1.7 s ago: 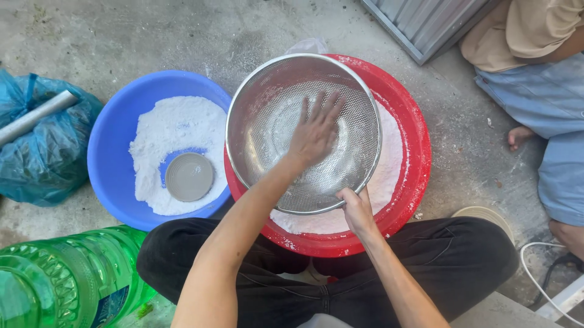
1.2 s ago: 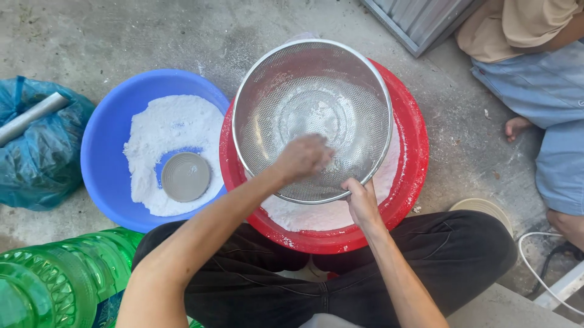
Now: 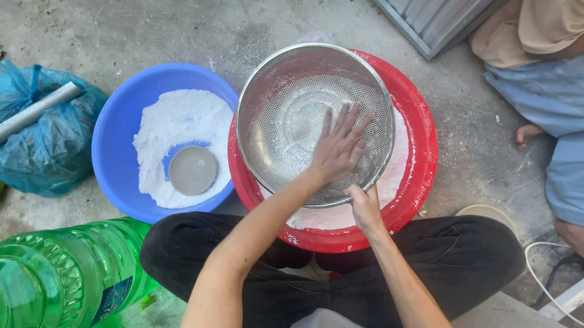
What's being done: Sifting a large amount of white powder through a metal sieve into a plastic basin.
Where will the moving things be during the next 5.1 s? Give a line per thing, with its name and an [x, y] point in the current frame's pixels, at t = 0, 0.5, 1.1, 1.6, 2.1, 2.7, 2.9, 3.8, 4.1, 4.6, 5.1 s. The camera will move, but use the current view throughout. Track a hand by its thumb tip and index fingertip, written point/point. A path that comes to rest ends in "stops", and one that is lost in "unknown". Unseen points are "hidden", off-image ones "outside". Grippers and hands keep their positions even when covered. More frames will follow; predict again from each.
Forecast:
round metal mesh sieve: [315, 125] [317, 126] [320, 125] [314, 120] [315, 123] [319, 122] [318, 125] [326, 114] [326, 113] [326, 117] [321, 120]
left hand: [365, 137]/[366, 107] [354, 141]/[349, 112] [334, 163]/[334, 136] [362, 109]/[348, 79] [336, 137]/[332, 108] [324, 121]/[327, 94] [367, 148]/[371, 118] [327, 116]/[327, 85] [367, 136]/[373, 108] [361, 148]/[361, 116] [327, 128]/[338, 102]
right hand: [347, 189]/[349, 180] [348, 189]/[353, 169] [351, 184]/[351, 170] [349, 187]/[348, 185] [350, 185]/[351, 165] [352, 187]/[355, 169] [353, 188]/[356, 171] [355, 183]/[361, 162] [355, 183]/[357, 171] [356, 183]/[360, 164] [355, 186]/[358, 169]

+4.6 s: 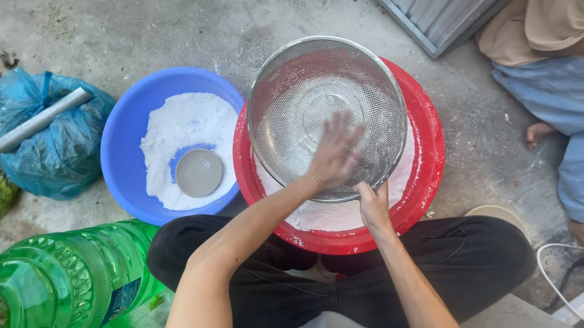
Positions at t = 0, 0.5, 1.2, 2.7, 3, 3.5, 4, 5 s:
round metal mesh sieve: [327, 119] [322, 122] [320, 122] [318, 124] [314, 128] [314, 128] [298, 133] [196, 100]
small gray-beige scooping plate: [199, 173] [199, 173] [199, 173] [199, 173] [199, 173] [199, 173] [199, 173] [212, 203]
left hand: [362, 150]/[362, 118] [329, 130]/[339, 104] [344, 143]/[348, 116] [331, 142]/[350, 124] [350, 138]/[357, 112] [341, 135]/[352, 108] [300, 126]/[314, 104] [191, 192]/[183, 193]
right hand: [358, 185]/[362, 166] [357, 188]/[360, 171] [355, 189]/[356, 173] [356, 189]/[355, 176] [352, 190]/[354, 172] [354, 191]/[354, 172] [347, 178]/[343, 163] [240, 111]/[241, 115]

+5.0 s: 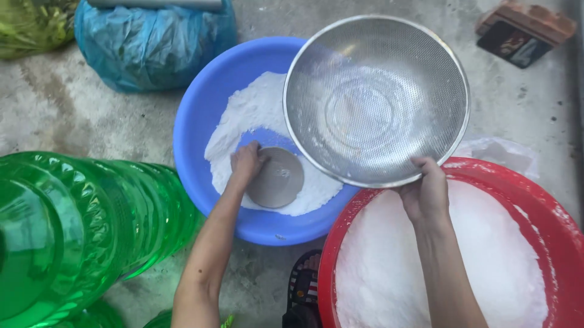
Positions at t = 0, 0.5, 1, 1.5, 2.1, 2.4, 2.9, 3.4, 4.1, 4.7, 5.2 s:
round metal mesh sieve: [376, 101] [382, 82] [390, 85] [383, 86] [384, 83] [366, 79] [294, 118] [296, 121] [432, 133] [466, 237] [458, 252]
small gray-beige scooping plate: [275, 178] [224, 137] [279, 103] [307, 156] [281, 171] [263, 167] [264, 133] [269, 98] [274, 151] [280, 156] [280, 156]
left hand: [268, 157]/[258, 150] [208, 125]/[203, 126] [263, 88]/[263, 84] [304, 139]/[307, 137] [264, 156]/[267, 153] [238, 148]/[244, 150] [234, 115]/[236, 113] [252, 120]/[249, 97] [252, 134]/[249, 127] [419, 207]/[408, 179] [371, 235]/[373, 194]
right hand: [418, 158]/[404, 152] [418, 141]/[402, 131] [430, 142]/[416, 130] [423, 144]/[407, 134] [409, 145]/[408, 128] [388, 144]/[406, 118] [344, 169]/[343, 158] [344, 177]/[342, 166] [466, 228]/[456, 204] [462, 312]/[449, 287] [583, 303]/outside

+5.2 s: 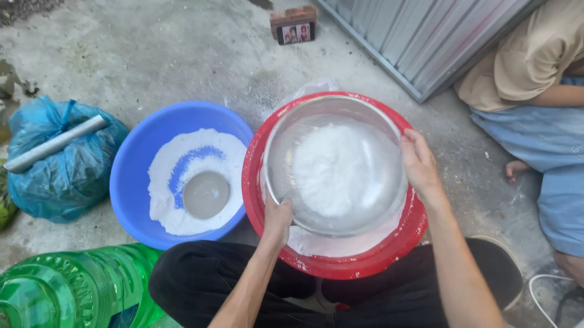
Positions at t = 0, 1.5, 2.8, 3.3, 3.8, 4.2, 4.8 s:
round metal mesh sieve: [336, 166] [322, 157] [325, 162] [343, 178] [323, 160] [323, 158] [327, 149]
right hand: [405, 140]/[406, 130] [426, 131]/[413, 120] [428, 127]/[417, 117] [428, 127]/[416, 117] [422, 131]/[413, 120] [427, 129]/[417, 118] [433, 123]/[423, 110]

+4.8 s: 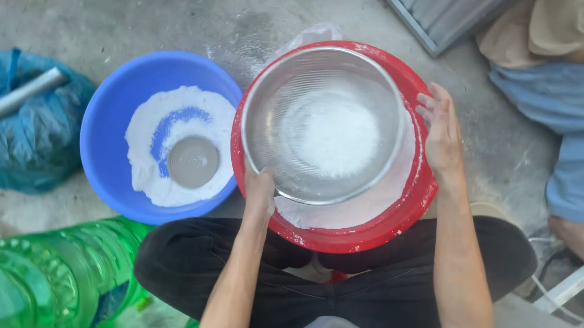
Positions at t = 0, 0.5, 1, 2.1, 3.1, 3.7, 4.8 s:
round metal mesh sieve: [323, 125] [343, 159] [335, 145] [319, 131] [337, 151] [335, 157] [328, 144]
left hand: [274, 172]/[263, 145] [277, 182]/[263, 155] [276, 177]/[264, 148] [270, 177]/[256, 149] [273, 184]/[261, 159] [271, 181]/[259, 149] [268, 178]/[253, 147]
right hand: [447, 101]/[434, 84] [442, 112]/[429, 97] [441, 106]/[428, 89] [434, 109]/[426, 93] [430, 113]/[422, 101] [422, 112]/[417, 98] [430, 134]/[418, 123]

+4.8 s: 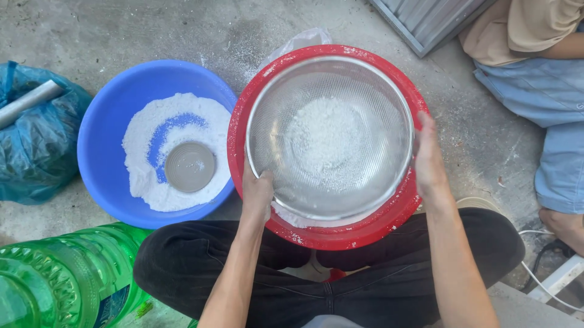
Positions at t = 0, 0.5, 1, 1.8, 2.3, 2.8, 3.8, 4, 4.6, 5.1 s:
round metal mesh sieve: [329, 138] [310, 115] [335, 140] [323, 150] [325, 153] [319, 156] [325, 152] [321, 156] [320, 157] [327, 151]
left hand: [271, 176]/[255, 146] [266, 169]/[245, 144] [274, 180]/[254, 151] [313, 138]/[311, 126] [375, 169]/[366, 134] [367, 153]/[357, 124] [346, 133]/[341, 105] [378, 168]/[373, 135] [371, 157]/[363, 130] [368, 150]/[360, 118]
right hand: [433, 122]/[420, 111] [427, 146]/[416, 133] [432, 156]/[409, 135] [369, 198]/[366, 180] [366, 203]/[365, 180] [363, 205]/[360, 180] [367, 203]/[366, 177] stops

